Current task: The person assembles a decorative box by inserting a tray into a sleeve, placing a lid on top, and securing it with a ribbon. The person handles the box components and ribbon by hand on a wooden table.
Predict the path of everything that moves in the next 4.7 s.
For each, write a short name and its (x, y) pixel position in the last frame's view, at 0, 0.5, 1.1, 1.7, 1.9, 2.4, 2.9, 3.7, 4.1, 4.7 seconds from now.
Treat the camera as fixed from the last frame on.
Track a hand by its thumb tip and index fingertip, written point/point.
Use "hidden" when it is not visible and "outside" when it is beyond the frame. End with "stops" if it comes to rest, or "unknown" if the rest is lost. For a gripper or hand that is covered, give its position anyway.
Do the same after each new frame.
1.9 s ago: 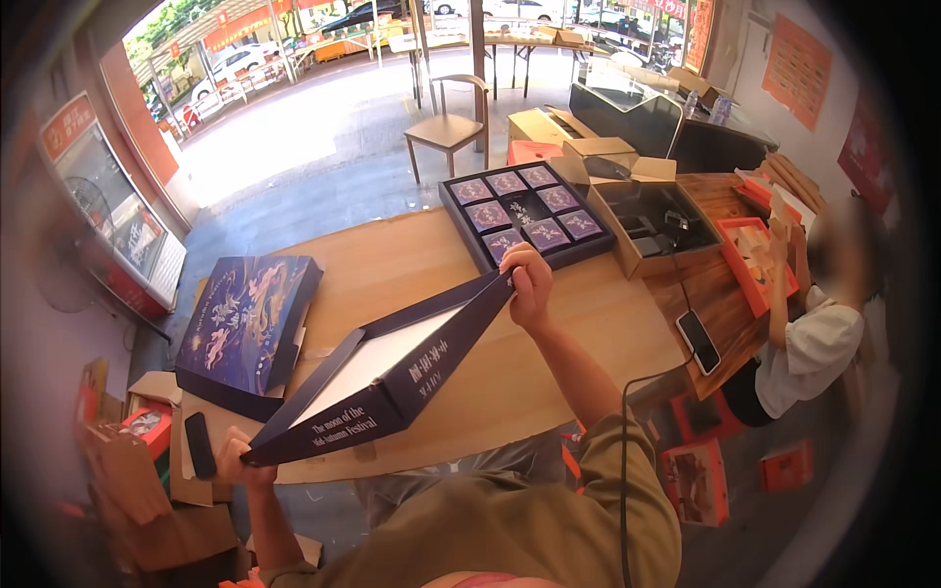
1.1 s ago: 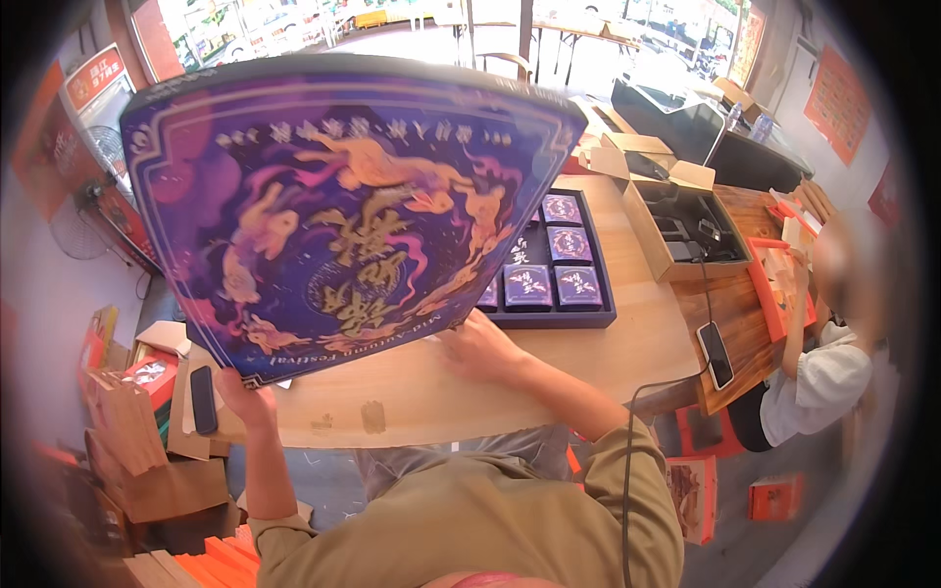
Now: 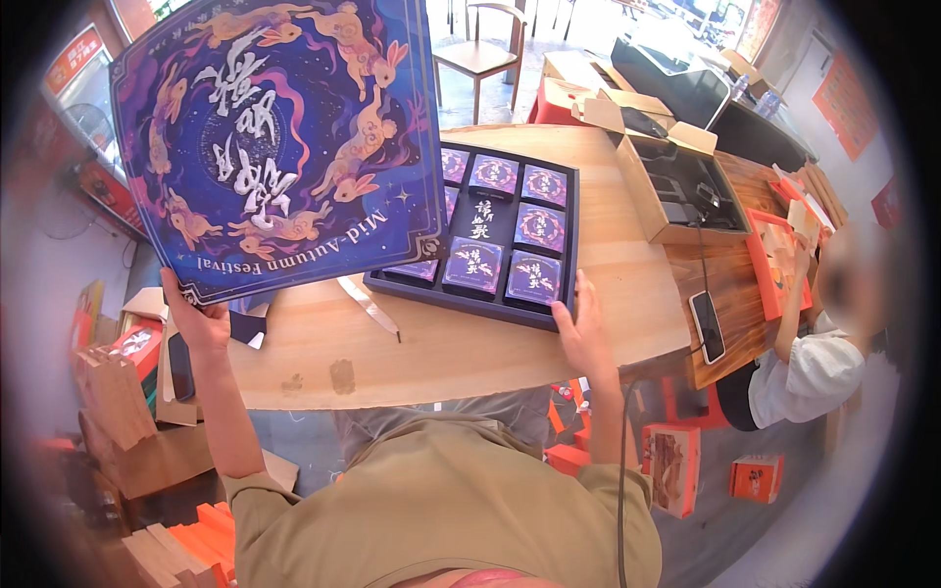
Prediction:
purple rabbit-patterned box lid: (262, 147) (324, 197) (283, 239) (364, 228) (384, 225) (361, 220) (362, 210) (366, 218) (346, 230) (356, 219)
dark purple tray of mooncake boxes: (482, 225) (501, 231) (487, 229) (520, 245) (531, 247) (513, 238) (535, 224) (537, 253) (562, 257) (543, 247)
left hand: (168, 268)/(185, 269) (182, 267)/(199, 261) (172, 322)/(185, 315) (231, 279)/(248, 284) (242, 270)/(258, 278) (233, 281)/(251, 285) (250, 284)/(263, 297) (241, 270)/(255, 279) (223, 288)/(237, 289) (188, 197)/(207, 205)
right hand: (561, 302)/(586, 271) (579, 178)/(590, 158) (570, 174)/(569, 166) (564, 175)/(561, 166) (565, 175)/(562, 165) (598, 206)/(599, 203) (551, 324)/(578, 281) (607, 221)/(611, 193) (623, 324)/(657, 291) (625, 238)/(625, 226)

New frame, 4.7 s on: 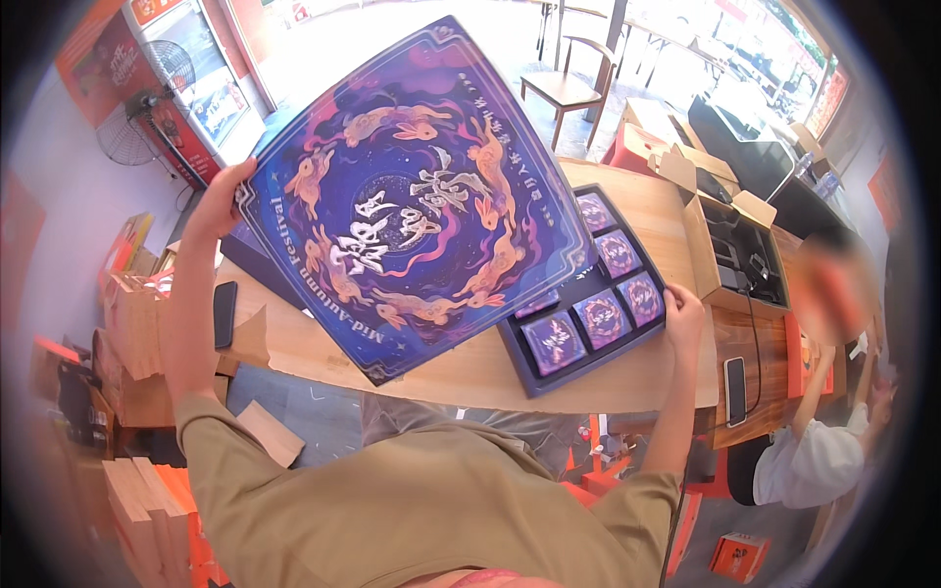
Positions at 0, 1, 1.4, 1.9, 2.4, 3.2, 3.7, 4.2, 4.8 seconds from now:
purple rabbit-patterned box lid: (407, 218) (448, 234) (427, 277) (474, 311) (468, 316) (481, 326) (486, 326) (491, 325) (507, 273)
dark purple tray of mooncake boxes: (585, 287) (501, 203) (501, 203) (501, 203) (501, 203) (501, 203) (501, 203) (501, 203) hidden
left hand: (250, 158)/(267, 171) outside (552, 131)/(519, 122) (614, 188)/(597, 197) (596, 182)/(568, 199) (432, 177)/(422, 179) (402, 201)/(421, 207) (410, 197)/(416, 209) (458, 166)/(457, 179)
right hand: (667, 293)/(669, 281) (634, 133)/(563, 142) (578, 112)/(512, 117) (607, 185)/(596, 175) (584, 197)/(575, 186) (601, 221)/(593, 218) (614, 225)/(606, 231) (609, 227)/(600, 231) (601, 200)/(602, 210)

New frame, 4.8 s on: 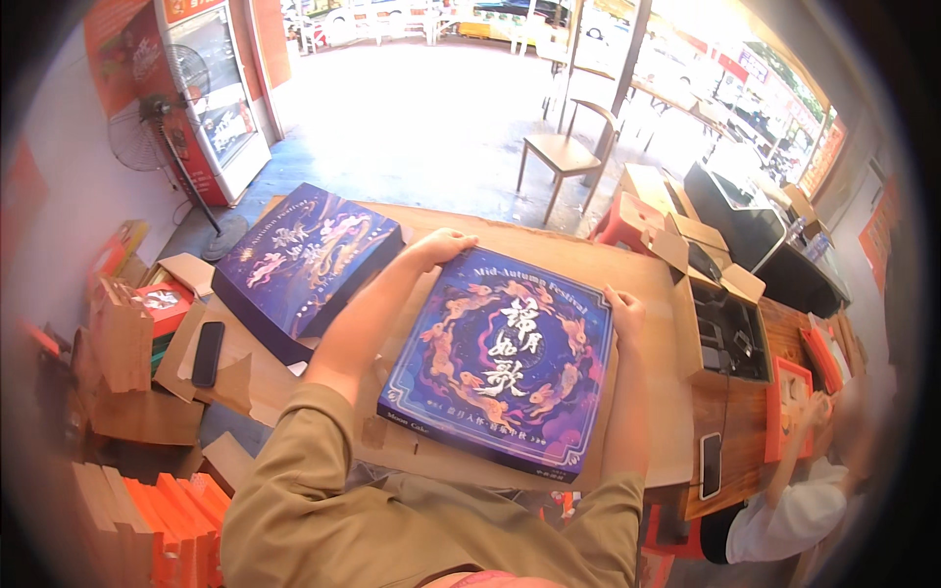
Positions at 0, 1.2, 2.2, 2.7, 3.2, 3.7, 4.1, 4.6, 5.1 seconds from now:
purple rabbit-patterned box lid: (512, 350) (522, 365) (520, 362) (523, 362) (523, 358) (525, 359) (547, 310) (548, 298) (545, 281)
dark purple tray of mooncake boxes: hidden hidden hidden hidden hidden hidden (532, 386) (516, 377) (503, 393)
left hand: (477, 241)/(473, 252) (484, 262)/(475, 272) (490, 267)/(466, 262) (419, 361)/(418, 332) (422, 415)/(414, 368) (409, 408)/(398, 370) (431, 350)/(418, 272) (373, 276)/(395, 230) (361, 266)/(384, 259)
right hand: (607, 288)/(606, 296) (607, 301)/(605, 311) (596, 335)/(613, 322) (578, 468)/(599, 450) (565, 467)/(604, 441) (587, 453)/(628, 435) (688, 414)/(724, 355) (699, 383)/(723, 327) (726, 342)/(715, 292)

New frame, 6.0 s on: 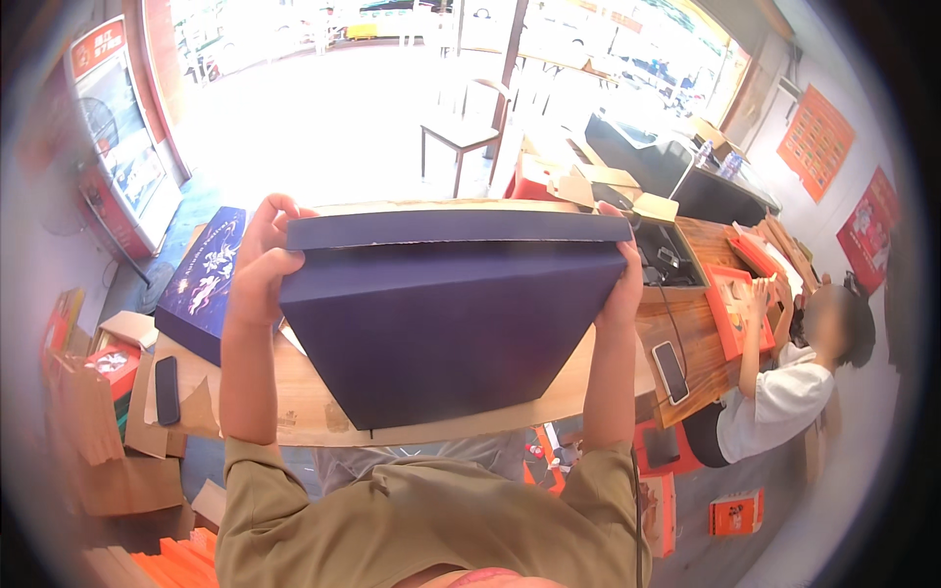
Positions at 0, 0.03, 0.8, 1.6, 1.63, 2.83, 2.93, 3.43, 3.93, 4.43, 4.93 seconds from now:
purple rabbit-patterned box lid: (459, 229) (459, 225) (455, 250) (469, 274) (469, 276) (480, 242) (422, 231) (400, 302) (410, 323) (403, 323) (390, 337)
dark purple tray of mooncake boxes: (448, 335) (451, 334) (457, 344) hidden hidden (512, 249) (512, 249) (512, 249) (512, 249) (507, 233) (499, 234)
left hand: (296, 248)/(299, 212) (299, 247)/(303, 209) (319, 343)/(298, 233) (384, 350)/(369, 309) (385, 355)/(372, 317) (432, 363)/(401, 322) (447, 383)/(411, 342) (367, 442)/(364, 429) (366, 433)/(344, 398) (336, 425)/(322, 411) (314, 435)/(303, 422)
right hand: (624, 235)/(600, 202) (625, 234)/(599, 202) (602, 283)/(621, 216) (537, 362)/(594, 322) (536, 364)/(592, 326) (522, 262)/(613, 202) (407, 273)/(470, 161) (400, 418)/(371, 409) (550, 326)/(551, 300) (550, 285)/(552, 271) (484, 428)/(482, 398)

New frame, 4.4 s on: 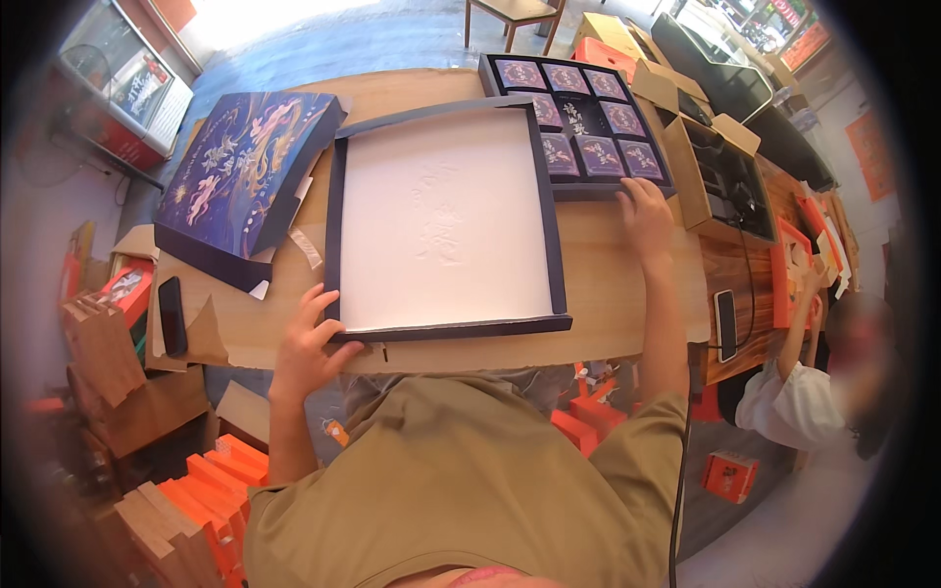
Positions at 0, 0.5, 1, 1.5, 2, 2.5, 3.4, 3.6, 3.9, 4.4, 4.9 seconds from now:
purple rabbit-patterned box lid: (444, 220) (427, 239) (426, 241) (434, 246) (435, 245) (439, 245) (439, 242) (434, 244) (441, 242) (440, 231) (445, 236)
dark purple tray of mooncake boxes: (579, 122) (576, 124) (579, 125) (607, 114) stops
thin pale paper strip: (307, 247) (307, 247) (307, 247) (307, 247) (307, 247) (307, 247) (307, 247) (307, 247) (307, 247) (298, 253) (278, 276)
left hand: (359, 345)/(342, 330) (332, 358)/(320, 343) (332, 356)/(318, 349) (351, 353)/(333, 343) (354, 346)/(329, 346) (356, 343)/(332, 345) (356, 320)/(348, 320) (354, 320)/(347, 321) (327, 298)/(327, 285) (294, 282)/(301, 267) (273, 318)/(277, 308)
right hand: (622, 194)/(627, 178) (531, 361)/(534, 325) (575, 192)/(588, 177) (584, 198)/(593, 174) (529, 361)/(533, 328) (529, 358)/(536, 330) (524, 355)/(534, 335) (525, 354)/(533, 340) (535, 351)/(539, 345) (543, 340)/(549, 336) (542, 343)/(548, 336)

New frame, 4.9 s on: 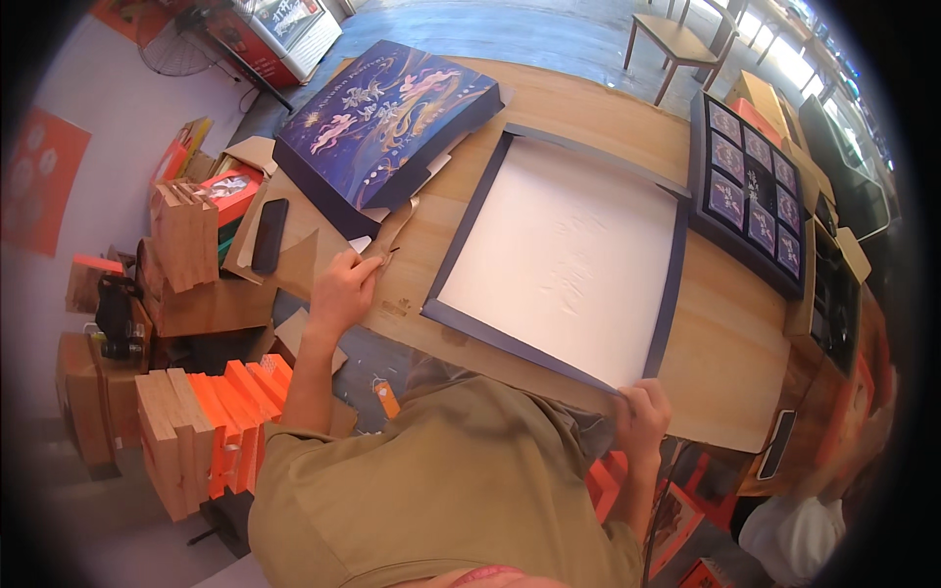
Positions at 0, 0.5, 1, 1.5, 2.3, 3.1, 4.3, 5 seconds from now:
purple rabbit-patterned box lid: (568, 256) (565, 257) (570, 262) (564, 278) (549, 302) stops
thin pale paper strip: (390, 234) (338, 253) stops
left hand: (371, 272)/(378, 264) (401, 302)/(411, 276) (443, 334)/(443, 327) (448, 353)/(428, 343) (429, 356)/(396, 357) (434, 357)/(399, 356) stops
right hand: (616, 394)/(625, 391) (612, 394)/(620, 390) (612, 400)/(620, 398) (604, 413)/(615, 411) (590, 440)/(600, 433) (671, 252)/(669, 250) (624, 229)/(636, 230) (544, 190)/(560, 186)

